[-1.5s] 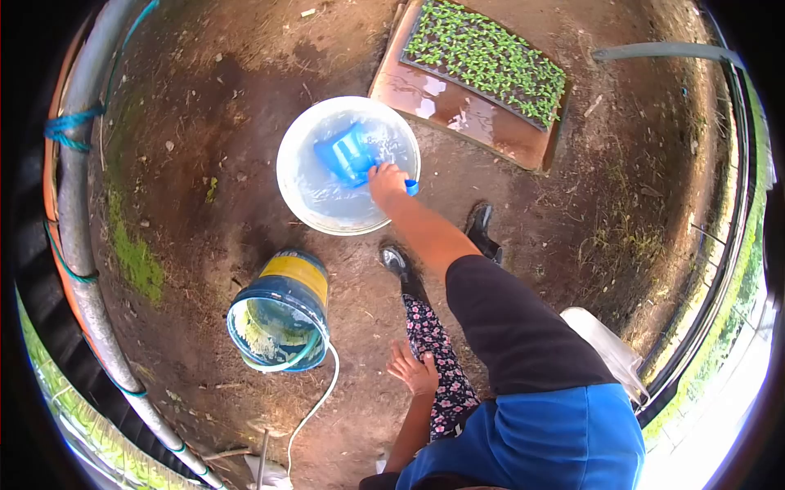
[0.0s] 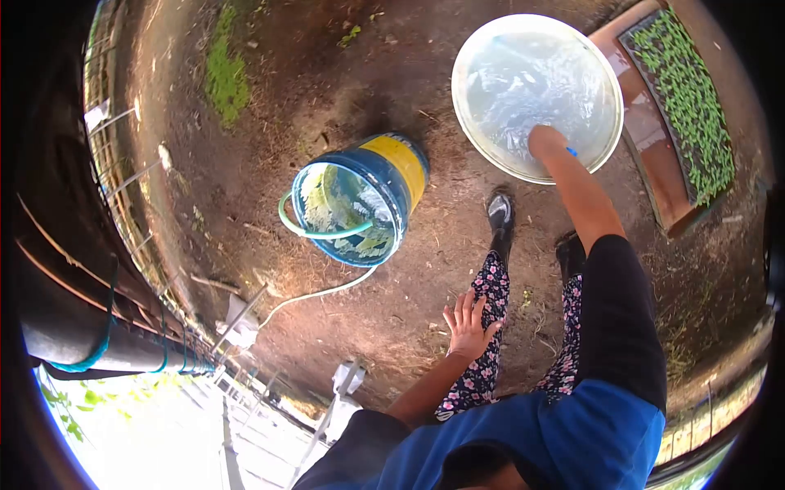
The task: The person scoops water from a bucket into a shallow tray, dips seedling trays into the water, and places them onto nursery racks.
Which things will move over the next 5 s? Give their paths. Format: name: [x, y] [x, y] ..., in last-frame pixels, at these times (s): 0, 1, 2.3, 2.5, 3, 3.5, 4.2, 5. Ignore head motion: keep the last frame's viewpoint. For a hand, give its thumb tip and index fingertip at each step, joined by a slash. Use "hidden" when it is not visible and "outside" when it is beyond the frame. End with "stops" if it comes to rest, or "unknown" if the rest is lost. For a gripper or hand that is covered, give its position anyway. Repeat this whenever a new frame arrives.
blue plastic water scoop: [549, 137] hidden [596, 157] [636, 187] [661, 178] [667, 180] [671, 182] [686, 194]
left hand: [498, 323]/[482, 298] [497, 324]/[484, 302] [425, 286]/[408, 275] [443, 293]/[426, 280] [462, 297]/[446, 282] [489, 297]/[475, 283] [494, 295]/[480, 280] [475, 300]/[459, 288]
right hand: [538, 138]/[538, 139] [534, 119]/[547, 125] [636, 229]/[623, 226] [663, 259]/[651, 254] [673, 220]/[663, 220] [677, 214]/[669, 218] [674, 209]/[676, 215] [663, 206]/[671, 211]

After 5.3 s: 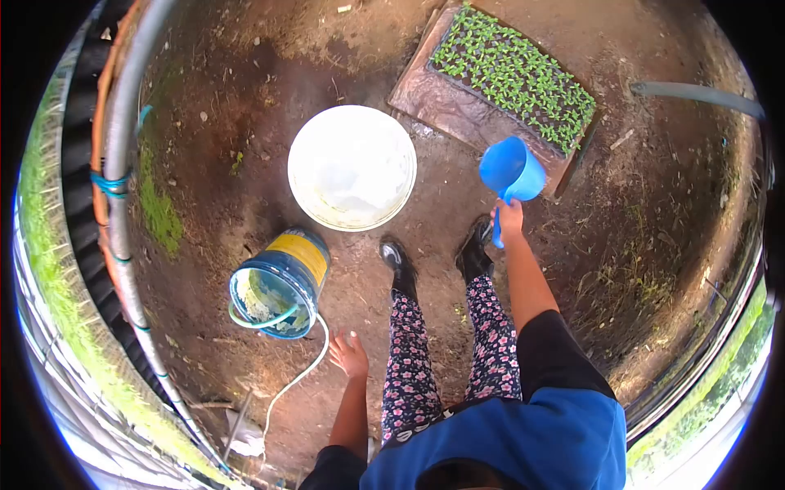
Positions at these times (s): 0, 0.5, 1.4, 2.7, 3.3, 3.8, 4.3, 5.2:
blue plastic water scoop: [513, 171] [339, 194] [357, 144] stops
black tray of green seedlings: [514, 78] [514, 78] [522, 78] [710, 122] [641, 333] outside outside outside
left hand: [354, 335]/[341, 331] [379, 247]/[359, 224] [461, 24]/[448, 29] outside [686, 226]/[695, 215] [498, 486]/[506, 487] outside outside
right hand: [497, 199]/[501, 200] [360, 245]/[362, 230] [585, 142]/[585, 141] [738, 215]/[736, 217] [605, 408]/[602, 409] outside outside outside

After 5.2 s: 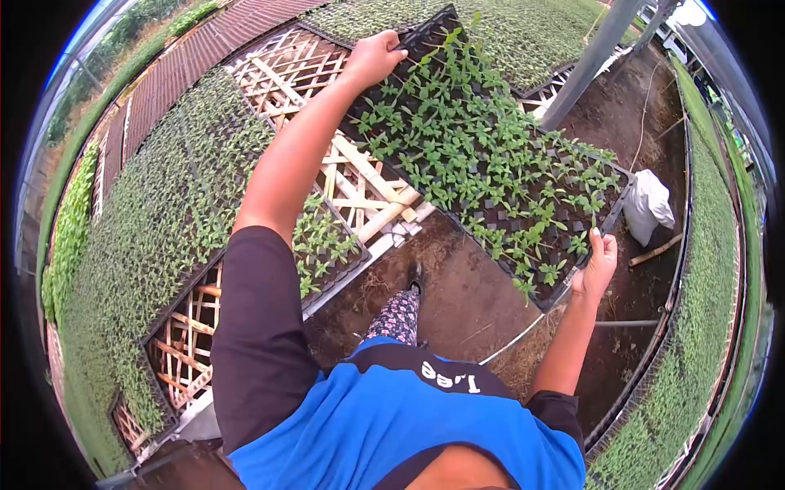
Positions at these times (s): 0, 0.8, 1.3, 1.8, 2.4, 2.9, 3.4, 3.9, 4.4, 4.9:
black tray of green seedlings: [491, 165] [384, 90] [379, 94] [382, 96] [305, 64] [280, 80] [275, 78] [275, 65] [270, 71] [270, 73]
left hand: [408, 53]/[393, 47] [335, 51]/[329, 48] [323, 97]/[319, 107] [346, 109]/[341, 112] [266, 67]/[263, 69] [239, 87]/[235, 90] [245, 66]/[240, 64] [288, 70]/[286, 69] [275, 97]/[278, 99] [275, 107]/[279, 110]
right hand: [595, 230]/[599, 242] [451, 153]/[452, 160] [437, 65]/[436, 68] [413, 79]/[416, 80] [331, 35]/[336, 36] [292, 41]/[295, 41] [306, 54]/[303, 55] [338, 68]/[335, 71] [330, 66]/[328, 67] [329, 75]/[328, 75]

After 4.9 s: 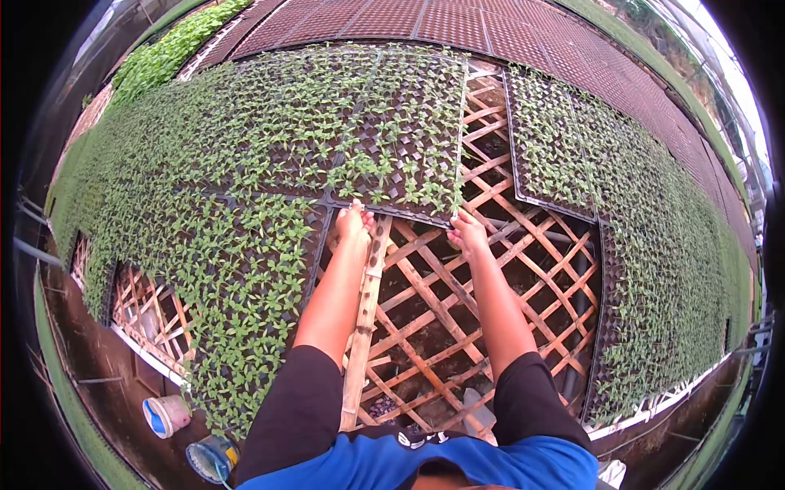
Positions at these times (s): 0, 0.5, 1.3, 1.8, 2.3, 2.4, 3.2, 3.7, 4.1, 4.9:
black tray of green seedlings: [552, 137] [552, 137] [556, 161] [596, 186] [601, 167] [616, 171] outside [153, 472] [124, 426] [106, 376]
left hand: [357, 199]/[358, 206] [364, 234]/[368, 233] [387, 298]/[399, 297] [337, 414]/[348, 409] outside outside outside outside [150, 453]/[151, 453] [119, 399]/[120, 401]
right hand: [452, 218]/[455, 210] [547, 217]/[544, 214] [591, 197]/[594, 198] [674, 184]/[672, 182] [720, 137]/[725, 134] [729, 121]/[737, 116] unknown

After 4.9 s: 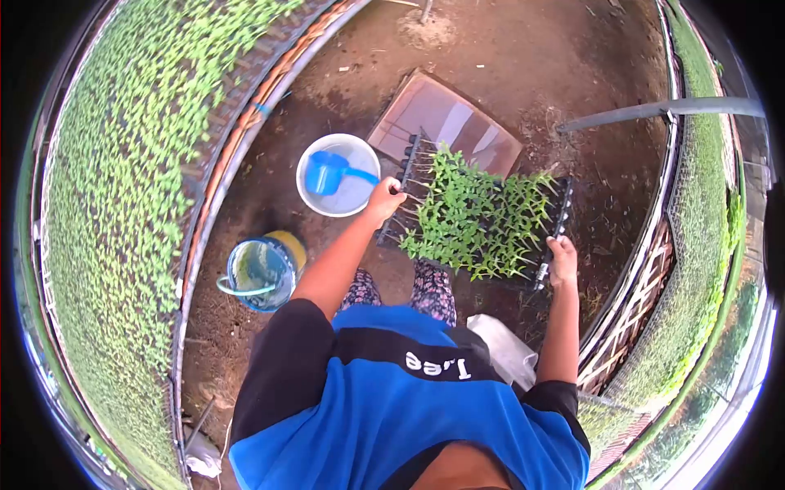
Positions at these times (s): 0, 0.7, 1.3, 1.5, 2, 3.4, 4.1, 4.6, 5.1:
black tray of green seedlings: [476, 218] [465, 122] [453, 128] stops
left hand: [405, 196]/[398, 190] [416, 98]/[412, 95] [403, 124]/[402, 120] [414, 156]/[415, 152] [348, 265]/[341, 263] [316, 386]/[313, 385] [304, 366]/[300, 364] [303, 318]/[299, 315] [374, 156]/[369, 151]
right hand: [549, 238]/[553, 242] [509, 160]/[511, 165] [490, 179]/[489, 179] [464, 188]/[464, 189] [501, 180]/[500, 184] [359, 260]/[362, 249] [352, 284]/[353, 274] [413, 259]/[416, 250] [524, 181]/[525, 181]

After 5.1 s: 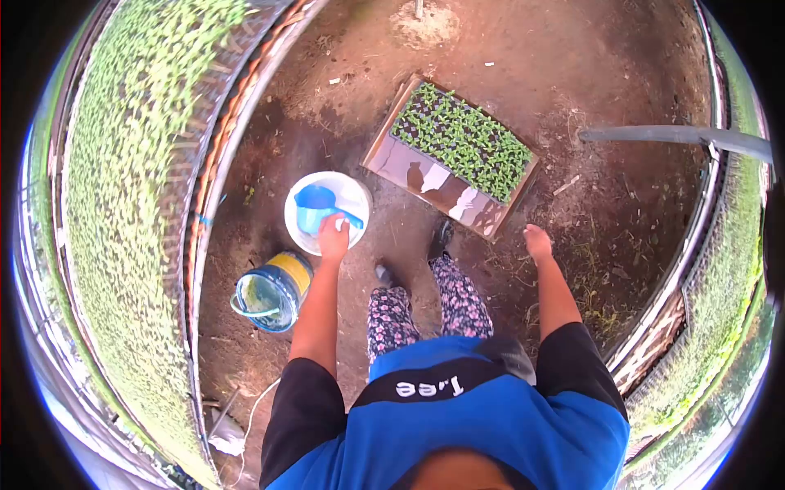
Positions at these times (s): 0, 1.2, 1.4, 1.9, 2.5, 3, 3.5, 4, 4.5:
black tray of green seedlings: [461, 141] [469, 137] [473, 132] [444, 188] [294, 453] outside outside outside outside
left hand: [346, 223]/[341, 217] [426, 114]/[421, 114] [407, 108]/[397, 109] [357, 210]/[349, 218] [316, 477]/[321, 479] outside outside outside outside
right hand: [524, 231]/[526, 227] [515, 167]/[518, 172] [552, 168]/[552, 168] [539, 145]/[550, 149] [253, 427]/[252, 427] outside outside outside outside

